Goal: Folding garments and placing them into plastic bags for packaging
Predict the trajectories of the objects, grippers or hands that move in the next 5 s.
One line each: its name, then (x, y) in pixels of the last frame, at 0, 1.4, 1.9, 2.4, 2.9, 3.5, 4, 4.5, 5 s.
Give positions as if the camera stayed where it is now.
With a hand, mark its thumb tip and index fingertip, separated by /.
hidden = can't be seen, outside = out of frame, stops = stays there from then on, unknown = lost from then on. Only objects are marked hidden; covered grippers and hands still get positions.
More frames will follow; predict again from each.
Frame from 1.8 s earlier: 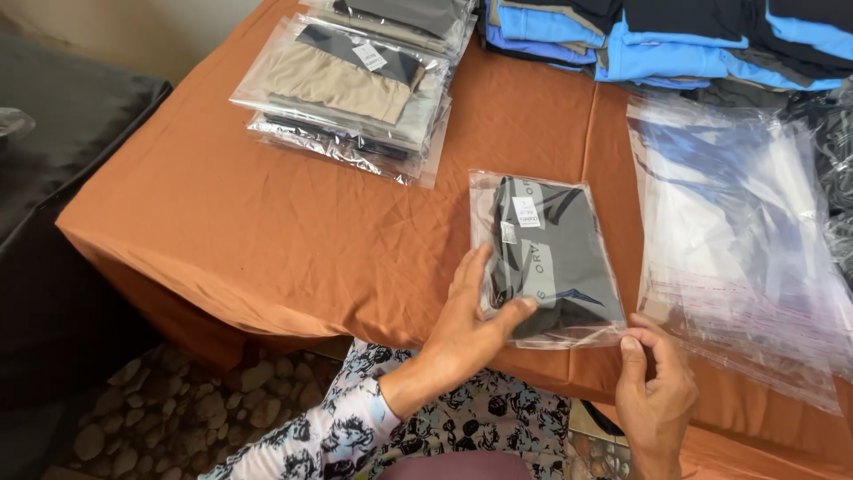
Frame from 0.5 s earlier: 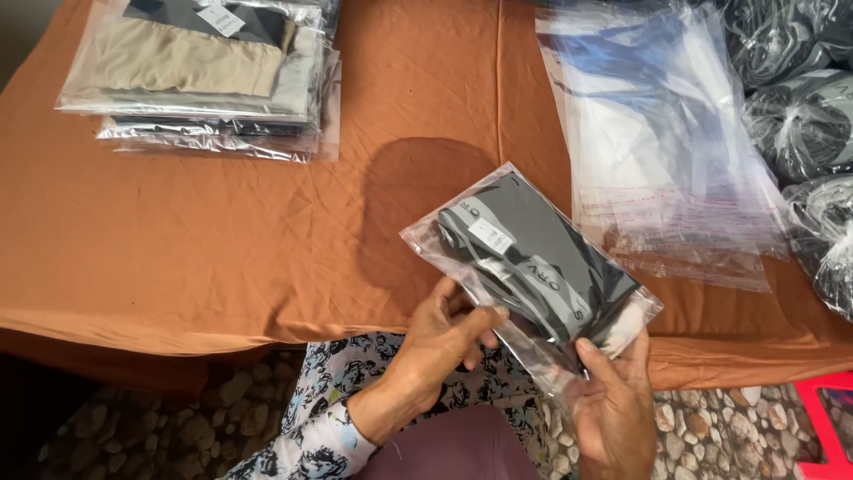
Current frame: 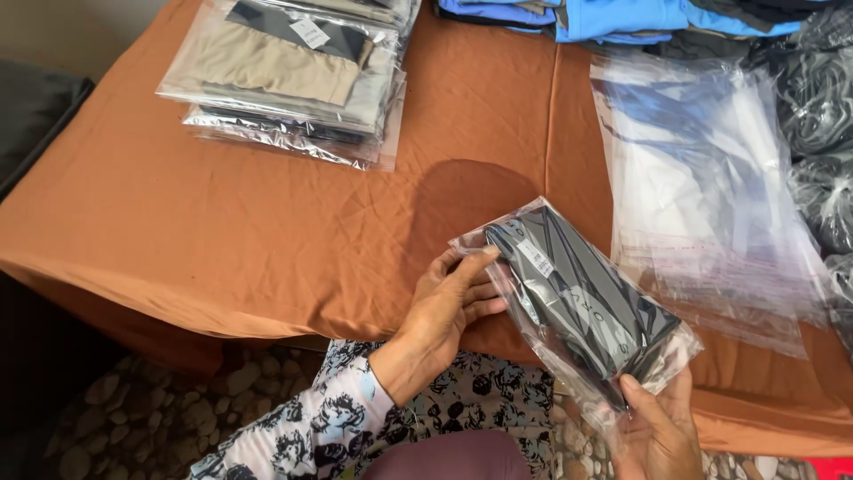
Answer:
bagged gray boxer briefs: (576, 304) (300, 51) (298, 46) stops
clear plastic bag: hidden hidden hidden hidden hidden (709, 214) (602, 162) (531, 201) (529, 195)
left hand: (490, 256)/(483, 251) (241, 47)/(176, 1) (359, 75)/(319, 35) (483, 129)/(467, 66) (534, 210)/(524, 170) (526, 218)/(516, 190) (529, 166)/(512, 119) (472, 172)/(462, 142) (457, 176)/(450, 171)
right hand: (632, 392)/(667, 333) (372, 87)/(404, 41) (478, 133)/(478, 105) (632, 180)/(642, 178) (652, 184)/(653, 180) (658, 186)/(655, 182) (612, 192)/(598, 180) (679, 189)/(681, 202) (653, 193)/(656, 198)

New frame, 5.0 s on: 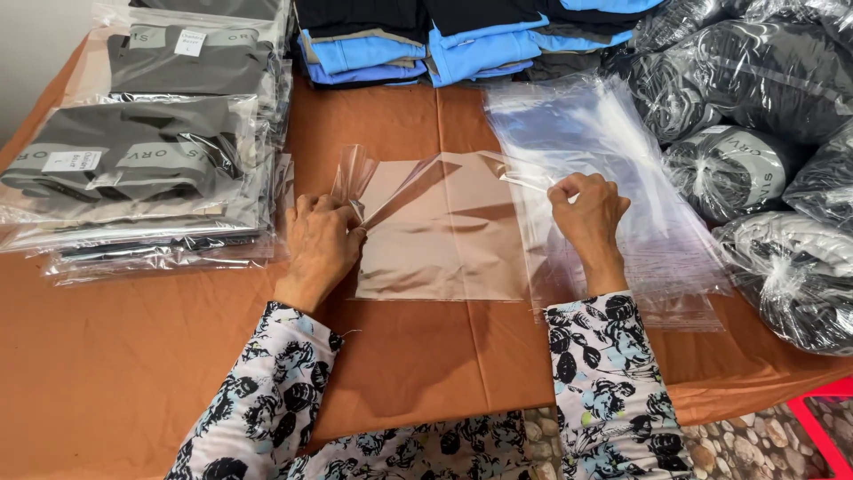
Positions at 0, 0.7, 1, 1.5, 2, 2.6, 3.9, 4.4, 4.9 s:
clear plastic bag: (440, 229) (411, 213) (404, 218) (401, 246) (392, 260) (401, 250) (378, 272) (377, 279) (381, 271)
left hand: (363, 232)/(355, 228) (343, 212)/(341, 186) (446, 269)/(436, 233) (455, 272)/(418, 279) (517, 250)/(484, 248) (459, 218)/(458, 222) (490, 268)/(483, 258) (482, 284)/(482, 262) (486, 272)/(486, 261)
right hand: (554, 195)/(558, 199) (543, 191)/(547, 168) (530, 198)/(547, 164) (527, 204)/(543, 168) (504, 221)/(506, 176) (548, 222)/(538, 181) (398, 68)/(402, 64) (428, 29)/(427, 33) (482, 33)/(478, 33)

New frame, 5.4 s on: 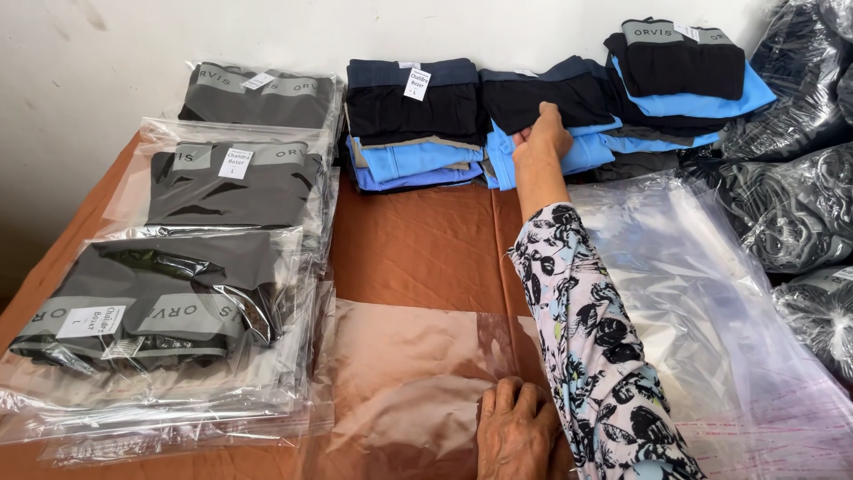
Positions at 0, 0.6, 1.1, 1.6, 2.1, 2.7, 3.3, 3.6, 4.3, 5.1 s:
clear plastic bag: (420, 393) (436, 387) (444, 399) (441, 424) stops
black boxer briefs with navy waistband: (545, 96) (545, 89) (539, 105) (511, 205) (511, 377) (524, 472) (520, 447) (524, 460) (523, 472) (526, 436)
left hand: (565, 434)/(556, 414) (577, 430)/(554, 417) (597, 431)/(558, 411) (503, 342)/(542, 342) (448, 374)/(445, 364) outside/(444, 460) outside/(439, 433) outside/(428, 446) outside outside/(452, 389)
right hand: (549, 105)/(539, 111) (546, 99)/(543, 96) (556, 119)/(573, 100) (535, 209)/(549, 176) (558, 408)/(553, 355) outside outside outside outside (531, 439)/(531, 427)

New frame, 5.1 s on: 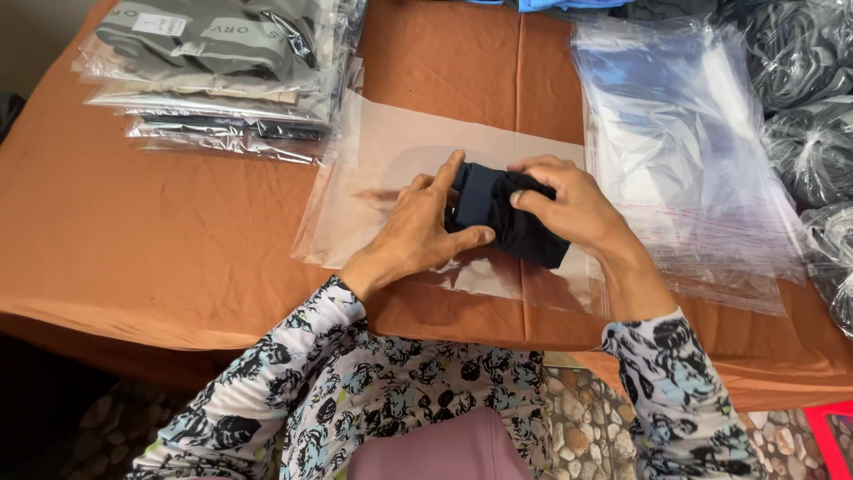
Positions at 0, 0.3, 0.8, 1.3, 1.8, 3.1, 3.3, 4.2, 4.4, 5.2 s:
clear plastic bag: (440, 197) (440, 197) (440, 197) (440, 197) (453, 207) (474, 215) (462, 198) (467, 195) stops
black boxer briefs with navy waistband: (509, 213) (503, 207) (496, 230) (499, 246) (684, 285) (717, 331) (716, 331) (700, 331) (699, 330) (692, 331)
left hand: (488, 237)/(455, 156) (476, 226)/(448, 160) (486, 250)/(445, 156) (490, 258)/(495, 210) (529, 327)/(522, 259) (459, 249)/(461, 184) (426, 204)/(422, 150) (545, 282)/(535, 265) (535, 276)/(527, 274) (539, 274)/(530, 272)
right hand: (513, 204)/(515, 199) (509, 191)/(515, 199) (509, 242)/(501, 212) (515, 264)/(507, 227) (695, 295)/(730, 271) (731, 344)/(765, 328) (729, 344)/(761, 331) (713, 343)/(744, 325) (713, 341)/(743, 324) (707, 343)/(736, 324)

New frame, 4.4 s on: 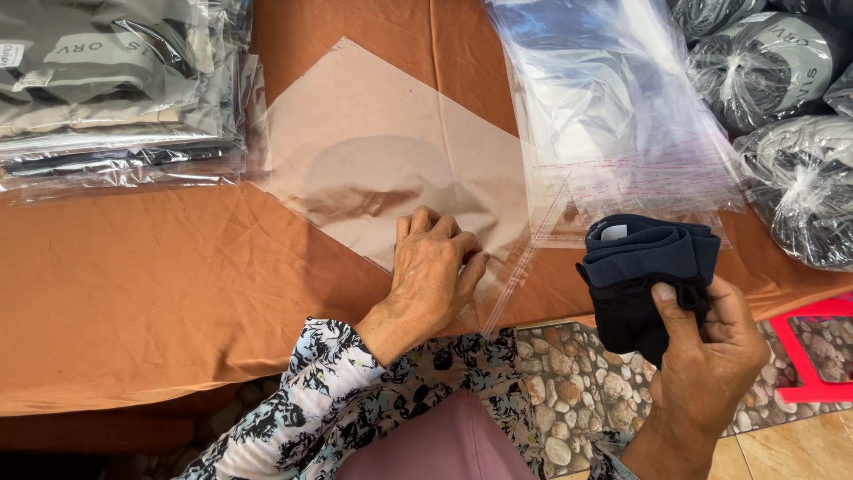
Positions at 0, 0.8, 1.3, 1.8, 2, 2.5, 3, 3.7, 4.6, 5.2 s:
black boxer briefs with navy waistband: (648, 284) (641, 287) (639, 286) (636, 289) (635, 290) (641, 292) (646, 289) (642, 287) (614, 283) (525, 272)
left hand: (479, 258)/(472, 257) (483, 255)/(475, 254) (463, 252)/(474, 232) (460, 372)/(466, 297) (456, 324)/(461, 300) (424, 260)/(422, 248) (434, 290)/(438, 281) (489, 292)/(452, 300) (457, 280)/(455, 283) (464, 247)/(466, 247)
right hand: (662, 294)/(688, 271) (657, 297)/(682, 272) (654, 296)/(679, 272) (652, 299)/(677, 275) (650, 298)/(676, 274) (657, 302)/(682, 278) (657, 301)/(682, 277) (655, 298)/(678, 277) (627, 293)/(655, 267) (551, 289)/(555, 245)

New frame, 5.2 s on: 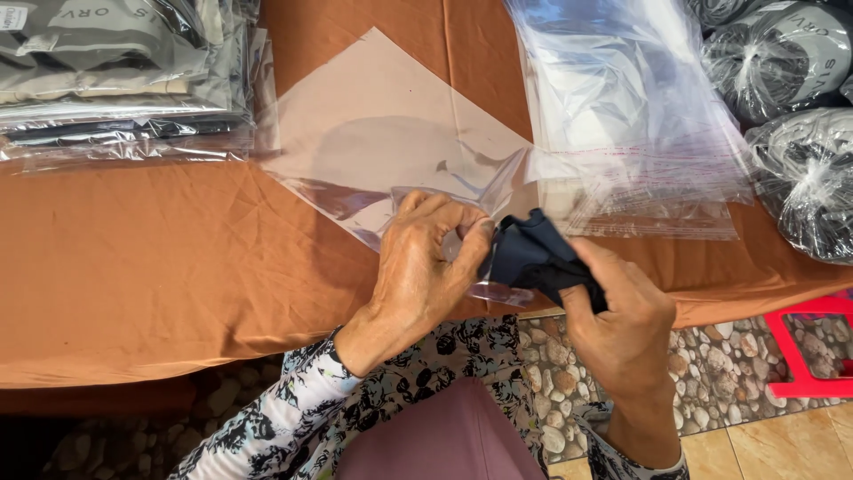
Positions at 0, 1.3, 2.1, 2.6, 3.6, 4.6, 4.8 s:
clear plastic bag: (407, 160) (397, 150) (381, 167) (388, 181) (409, 235) (387, 237) (382, 230)
black boxer briefs with navy waistband: (540, 260) (441, 191) (432, 201) (421, 202) (446, 241) (441, 246) (424, 230)
left hand: (483, 231)/(484, 232) (547, 253)/(543, 235) (482, 336)/(450, 337) (440, 247)/(457, 270) (468, 323)/(463, 356) (348, 330)/(314, 227) (365, 343)/(320, 238)
right hand: (565, 278)/(573, 233) (482, 211)/(480, 203) (466, 242)/(449, 180) (489, 212)/(438, 187) (473, 236)/(465, 201) (464, 339)/(435, 285) (442, 309)/(409, 256)

